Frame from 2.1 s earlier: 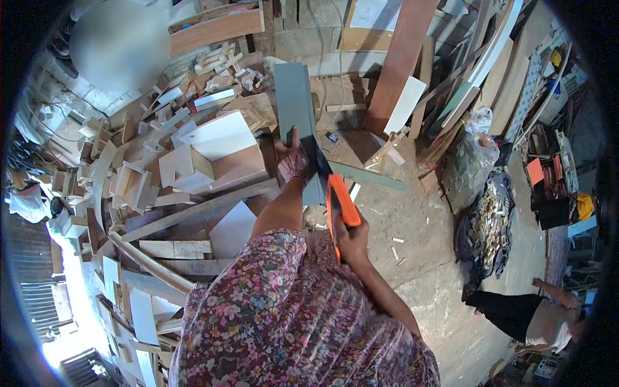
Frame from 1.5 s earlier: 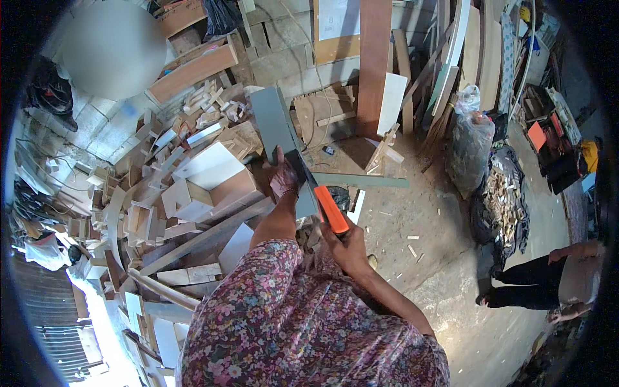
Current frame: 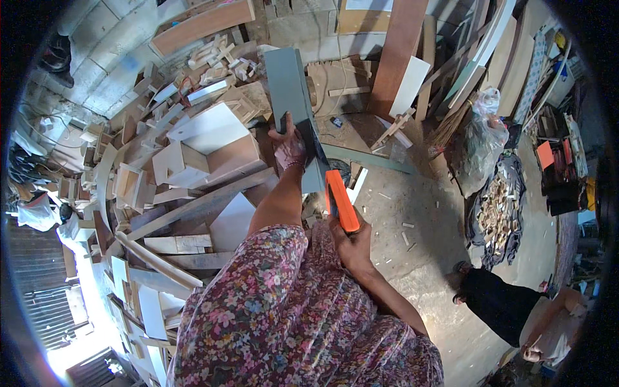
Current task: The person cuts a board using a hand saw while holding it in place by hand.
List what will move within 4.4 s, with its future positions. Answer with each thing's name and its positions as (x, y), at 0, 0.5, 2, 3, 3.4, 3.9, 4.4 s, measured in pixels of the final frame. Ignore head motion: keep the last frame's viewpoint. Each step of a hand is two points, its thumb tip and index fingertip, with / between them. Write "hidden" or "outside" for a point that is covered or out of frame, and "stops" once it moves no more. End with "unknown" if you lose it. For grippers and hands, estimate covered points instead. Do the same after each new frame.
hand saw with orange handle: (335, 189) (324, 164) (334, 181) (335, 156) (339, 191) (338, 193) (323, 161)
right hand: (331, 218)/(334, 214) (321, 187)/(326, 176) (331, 209)/(335, 200) (328, 177)/(330, 171) (337, 220)/(341, 207) (336, 224)/(338, 218) (319, 186)/(323, 179)

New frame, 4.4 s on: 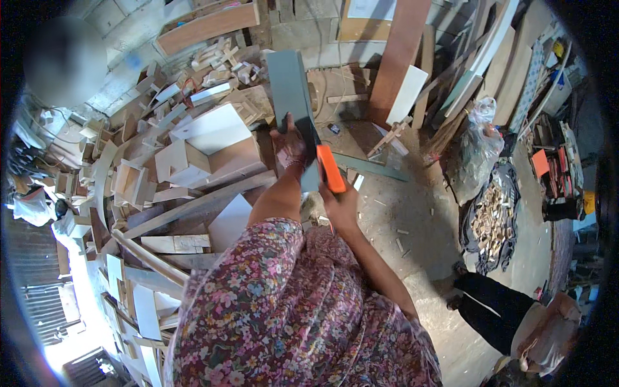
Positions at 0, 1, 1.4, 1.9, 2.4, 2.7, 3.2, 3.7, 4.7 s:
hand saw with orange handle: (326, 164) (336, 167) (333, 159) (322, 154) (320, 161) (330, 178) (325, 153) (324, 154) (330, 175)
left hand: (296, 132)/(289, 118) (303, 128)/(294, 113) (300, 136)/(293, 114) (301, 138)/(293, 122) (296, 148)/(289, 131) (301, 143)/(293, 127) (302, 149)/(299, 131) (300, 147)/(296, 130) (305, 147)/(293, 130)
right hand: (321, 187)/(325, 181) (332, 187)/(333, 188) (326, 183)/(329, 174) (315, 176)/(320, 174) (316, 186)/(322, 176) (325, 207)/(329, 196) (321, 168)/(325, 163) (319, 175)/(324, 163) (324, 200)/(331, 191)

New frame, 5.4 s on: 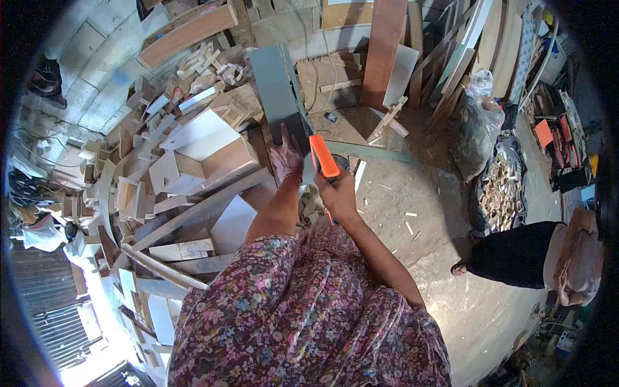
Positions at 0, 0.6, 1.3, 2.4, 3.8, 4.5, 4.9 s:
hand saw with orange handle: (320, 152) (323, 160) (329, 178) (317, 166) (315, 144) (322, 156) (325, 160)
left hand: (295, 138)/(286, 124) (293, 136)/(283, 121) (288, 139)/(278, 125) (289, 141)/(280, 127) (290, 137)/(283, 120) (292, 95)/(284, 81) (281, 92)/(273, 78)
right hand: (317, 178)/(319, 170) (321, 188)/(323, 181) (327, 206)/(330, 205) (317, 191)/(322, 190) (313, 164)/(314, 156) (322, 186)/(323, 177) (324, 190)/(327, 182)

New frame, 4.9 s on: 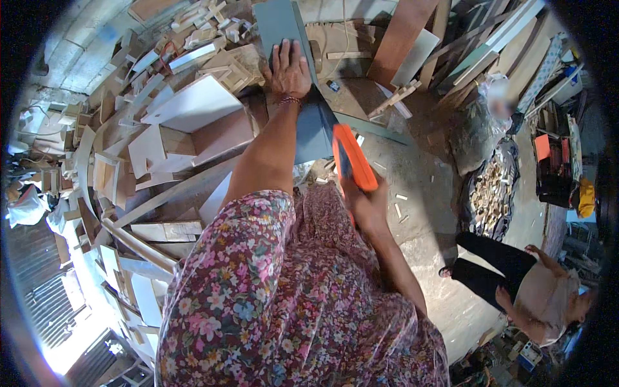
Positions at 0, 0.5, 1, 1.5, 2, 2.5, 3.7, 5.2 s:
hand saw with orange handle: (346, 148) (341, 132) (342, 135) (352, 158) (340, 137) (335, 136) (343, 132) (350, 148)
left hand: (304, 59)/(297, 42) (297, 62)/(298, 44) (304, 61)/(298, 45) (301, 58)/(294, 43) (297, 58)/(290, 44) (296, 71)/(292, 56) (309, 109)/(305, 90) (314, 123)/(306, 104)
right hand: (341, 181)/(344, 172) (336, 159)/(338, 153) (337, 162)/(339, 159) (347, 193)/(349, 182) (336, 167)/(339, 154) (329, 165)/(332, 158) (336, 156)/(338, 157) (347, 179)/(348, 178)

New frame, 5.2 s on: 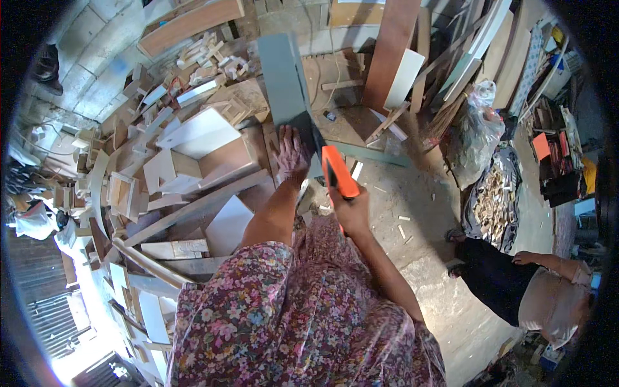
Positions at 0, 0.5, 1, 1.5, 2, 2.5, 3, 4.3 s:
hand saw with orange handle: (334, 165) (325, 152) (341, 178) (337, 152) (336, 158) (331, 156) (324, 143) (330, 171)
left hand: (305, 149)/(297, 133) (306, 143)/(294, 128) (304, 143)/(295, 130) (301, 136)/(291, 120) (304, 145)/(297, 129) (306, 146)/(300, 129) (306, 149)/(297, 134) (289, 133)/(282, 117)
right hand: (334, 193)/(335, 193) (321, 177)/(323, 175) (338, 207)/(340, 199) (334, 175)/(336, 172) (332, 185)/(336, 186) (332, 175)/(340, 171) (322, 146)/(332, 146) (328, 205)/(338, 199)

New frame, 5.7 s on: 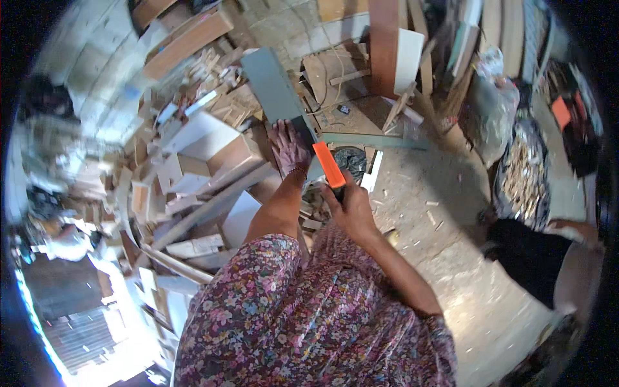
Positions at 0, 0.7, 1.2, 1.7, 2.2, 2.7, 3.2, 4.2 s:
hand saw with orange handle: (324, 159) (348, 157) (326, 151) (331, 149) (326, 164) (331, 148) (336, 146) (335, 166)
left hand: (301, 136)/(286, 120) (304, 138)/(293, 120) (301, 137)/(292, 121) (307, 133)/(294, 118) (299, 128)/(291, 111) (304, 128)/(292, 112) (306, 125)/(295, 109) (298, 133)/(288, 116)
right hand: (324, 188)/(334, 180) (361, 169)/(359, 171) (325, 168)/(337, 150) (332, 164)/(338, 156) (328, 190)/(335, 184) (332, 161)/(338, 159) (336, 160)/(341, 154) (338, 196)/(343, 185)

